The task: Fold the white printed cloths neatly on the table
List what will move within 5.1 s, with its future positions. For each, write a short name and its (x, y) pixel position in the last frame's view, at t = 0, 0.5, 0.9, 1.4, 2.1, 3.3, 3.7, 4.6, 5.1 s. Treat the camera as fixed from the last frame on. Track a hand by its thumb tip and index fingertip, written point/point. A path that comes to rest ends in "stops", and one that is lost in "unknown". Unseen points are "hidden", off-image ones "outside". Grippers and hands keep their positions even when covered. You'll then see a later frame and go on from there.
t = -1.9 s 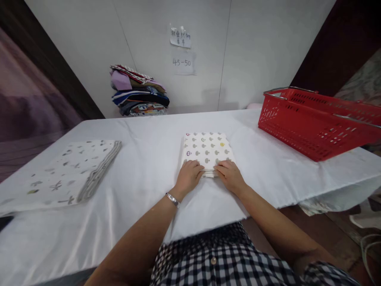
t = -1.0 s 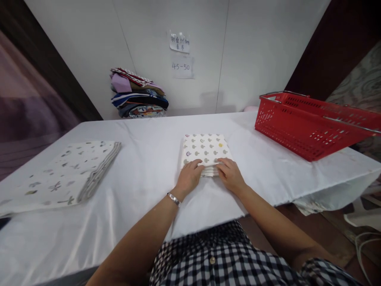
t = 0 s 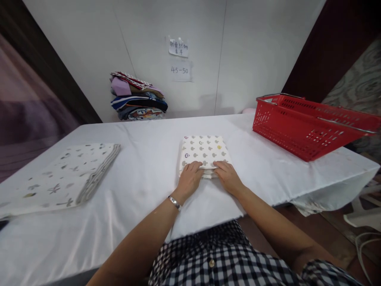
left hand: (201, 173)/(203, 174) (203, 173)/(204, 172) (203, 172)/(204, 171) (203, 173)/(206, 174) (203, 174)/(206, 173) (199, 164)/(196, 157) stops
right hand: (217, 173)/(213, 174) (217, 175)/(212, 173) (218, 172)/(213, 171) (216, 176)/(211, 170) (216, 174)/(209, 171) (216, 177)/(211, 164) (207, 148)/(211, 141) (190, 145)/(191, 140) (201, 140)/(207, 139)

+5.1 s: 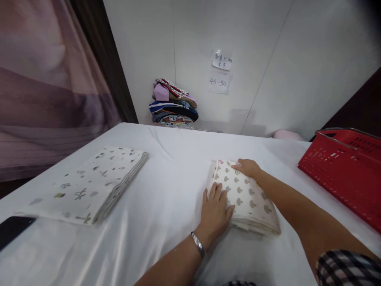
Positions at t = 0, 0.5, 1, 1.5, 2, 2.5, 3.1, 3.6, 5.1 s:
folded white cloth with boat print: (243, 195) (245, 191) (245, 187) (247, 188) (252, 192) (253, 194) (261, 200) (265, 198) (267, 198)
left hand: (233, 207)/(229, 192) (236, 211)/(234, 193) (237, 211)/(234, 193) (224, 192)/(223, 190) (235, 204)/(230, 201) (244, 211)/(240, 215) (266, 253)/(266, 251) (241, 214)/(243, 217) (244, 194)/(243, 196)
right hand: (233, 166)/(239, 164) (225, 165)/(226, 157) (235, 189)/(233, 179) (271, 205)/(278, 196) (279, 204)/(284, 195) (282, 201)/(289, 192) (288, 197)/(295, 188) (247, 209)/(247, 194) (253, 200)/(248, 191)

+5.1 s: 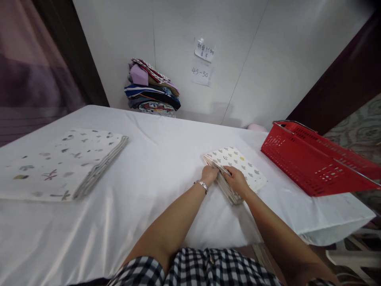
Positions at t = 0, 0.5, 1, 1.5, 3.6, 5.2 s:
folded white cloth with boat print: (235, 171) (230, 174) (230, 174) (229, 174) (227, 171) (231, 170)
left hand: (219, 170)/(218, 173) (218, 169)/(216, 171) (216, 169)/(215, 172) (214, 166)/(214, 169) (219, 171)/(216, 172) (229, 188)/(229, 189)
right hand: (225, 173)/(221, 168) (236, 159)/(237, 155) (224, 156)/(225, 151) (217, 152)/(218, 149) (238, 171)/(237, 165) (225, 183)/(222, 177)

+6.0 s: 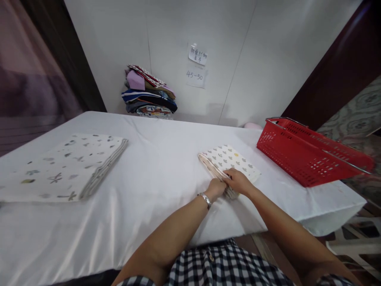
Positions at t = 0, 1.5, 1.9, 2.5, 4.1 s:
right hand: (224, 178)/(223, 180) (222, 177)/(223, 179) (223, 174)/(220, 177) (222, 166)/(218, 168) (218, 191)/(216, 174)

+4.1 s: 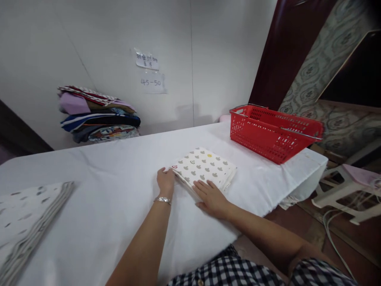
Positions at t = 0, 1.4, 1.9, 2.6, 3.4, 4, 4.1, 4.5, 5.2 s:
folded white cloth with boat print: (204, 170) (203, 174) (196, 176) (197, 174) (197, 175) (197, 175) (198, 174) (198, 175) (195, 181)
right hand: (197, 205)/(191, 187) (223, 163)/(222, 157) (204, 163)/(201, 155) (200, 166)/(203, 158) (194, 162)/(198, 153) (203, 161)/(206, 154) (204, 161)/(206, 154) (207, 158)/(209, 154) (201, 193)/(199, 185)

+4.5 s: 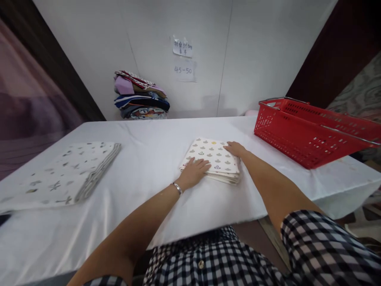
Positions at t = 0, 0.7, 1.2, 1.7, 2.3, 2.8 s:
left hand: (207, 173)/(212, 166) (195, 177)/(196, 178) (198, 179)/(199, 183) (202, 179)/(203, 183) (198, 176)/(199, 181) (200, 173)/(199, 181)
right hand: (224, 146)/(227, 143) (214, 172)/(213, 166) (206, 180)/(206, 178) (208, 180)/(208, 184) (213, 172)/(211, 171) (210, 183)/(205, 179)

